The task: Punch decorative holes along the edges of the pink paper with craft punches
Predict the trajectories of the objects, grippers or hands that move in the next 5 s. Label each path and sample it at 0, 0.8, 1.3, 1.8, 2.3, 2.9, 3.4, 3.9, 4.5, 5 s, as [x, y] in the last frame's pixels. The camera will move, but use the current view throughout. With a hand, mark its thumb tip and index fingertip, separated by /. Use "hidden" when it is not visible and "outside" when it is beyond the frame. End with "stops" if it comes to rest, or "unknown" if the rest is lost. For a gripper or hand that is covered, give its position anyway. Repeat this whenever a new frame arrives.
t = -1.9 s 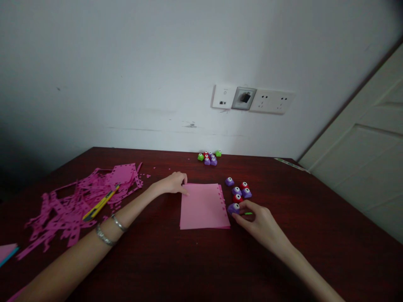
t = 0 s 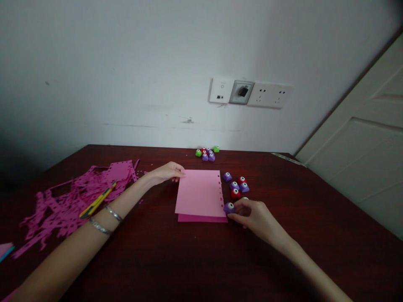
purple craft punch: [229, 208] [226, 211] [224, 213] [224, 211] [225, 213] [225, 214] [225, 214] [226, 216] stops
left hand: [186, 176]/[185, 179] [187, 178]/[185, 180] [188, 183]/[187, 174] [211, 217]/[211, 192] [212, 221]/[213, 194] [216, 204]/[214, 192] [219, 202]/[213, 213] [235, 211]/[219, 219] [235, 213]/[219, 225] [234, 213]/[219, 225]
right hand: [230, 215]/[232, 213] [229, 217]/[227, 213] [227, 219]/[225, 213] [229, 217]/[226, 211] [228, 218]/[225, 212] [230, 206]/[234, 214] [225, 204]/[238, 225] [223, 210]/[235, 226] [222, 213]/[235, 228] [221, 211]/[236, 229]

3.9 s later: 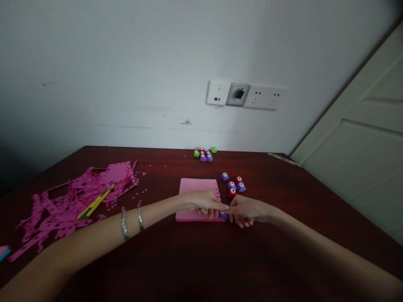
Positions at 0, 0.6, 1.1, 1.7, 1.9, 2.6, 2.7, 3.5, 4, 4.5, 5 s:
purple craft punch: [224, 215] [224, 217] [224, 218] [222, 217] [223, 216] [229, 212] [232, 210] stops
left hand: [232, 209]/[216, 218] [232, 212]/[216, 224] [231, 212]/[217, 224] [204, 202]/[203, 203] [203, 204]/[204, 204] [203, 203]/[204, 203] [203, 204]/[203, 202] [202, 203]/[203, 203] [194, 181]/[196, 179] [195, 179]/[197, 181] [196, 177]/[197, 180]
right hand: [220, 209]/[232, 225] [219, 212]/[232, 227] [219, 211]/[233, 228] [225, 211]/[232, 216] [227, 222]/[226, 215] [231, 216]/[230, 212] [234, 214]/[233, 211] [221, 234]/[209, 224] [219, 235]/[207, 229] stops

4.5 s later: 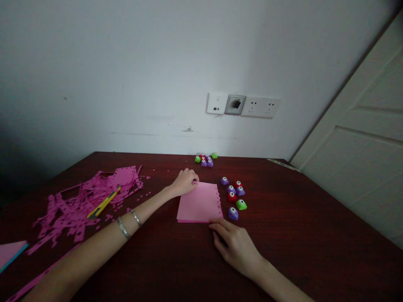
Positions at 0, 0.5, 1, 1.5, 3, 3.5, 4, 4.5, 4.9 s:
light pink paper sheet: [200, 201] [198, 201] [193, 187] [200, 194] [202, 197] [199, 205] stops
left hand: [196, 182]/[198, 184] [197, 180]/[197, 183] [178, 178]/[179, 178] [184, 188]/[184, 188] [184, 186]/[180, 193] [184, 197]/[180, 201] [179, 193]/[176, 197] [179, 191]/[177, 194] [183, 198]/[180, 191]
right hand: [218, 235]/[207, 229] [218, 235]/[208, 229] [234, 211]/[229, 206] [217, 214]/[219, 231] [221, 213]/[218, 212] [229, 179]/[227, 182] [210, 165]/[212, 165] [210, 164]/[213, 163] [204, 165]/[203, 169]

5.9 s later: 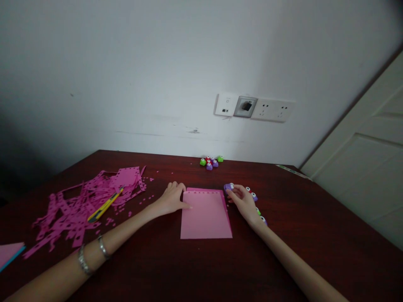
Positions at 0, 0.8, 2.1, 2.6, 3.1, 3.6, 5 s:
left hand: [190, 208]/[185, 194] [188, 192]/[189, 196] stops
right hand: [228, 190]/[230, 189] [228, 194]/[230, 192] [227, 198]/[231, 196] stops

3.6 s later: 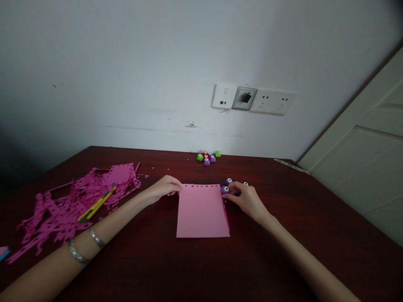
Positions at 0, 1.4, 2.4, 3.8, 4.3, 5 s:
light pink paper sheet: [202, 210] [202, 209] [203, 215] [203, 222] stops
purple craft punch: [225, 190] [224, 192] [221, 196] stops
left hand: [182, 189]/[184, 191] [184, 188]/[185, 191] [189, 197]/[186, 189] [222, 188]/[216, 200] [230, 194]/[214, 200] [222, 191]/[210, 192]
right hand: [224, 195]/[228, 192] [224, 196]/[225, 191] [222, 199]/[220, 194] [218, 192]/[229, 207] [219, 195]/[228, 203] [219, 194]/[229, 207]

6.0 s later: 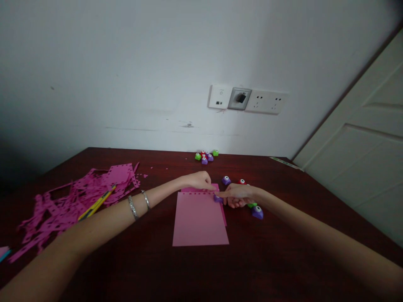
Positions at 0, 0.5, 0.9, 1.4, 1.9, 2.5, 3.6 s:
purple craft punch: [218, 198] [218, 199] [218, 198] [218, 199] [218, 197] [218, 197] [252, 183]
left hand: [217, 191]/[207, 194] [225, 193]/[212, 200] [225, 192]/[210, 200] [223, 192]/[210, 199] [214, 233]/[205, 199] [212, 234]/[204, 199] [210, 225]/[204, 195]
right hand: [215, 194]/[226, 206] [215, 196]/[226, 204] [214, 195]/[227, 203] [214, 196]/[227, 205] [221, 188]/[231, 198] [221, 201]/[220, 197] [253, 186]/[255, 187]

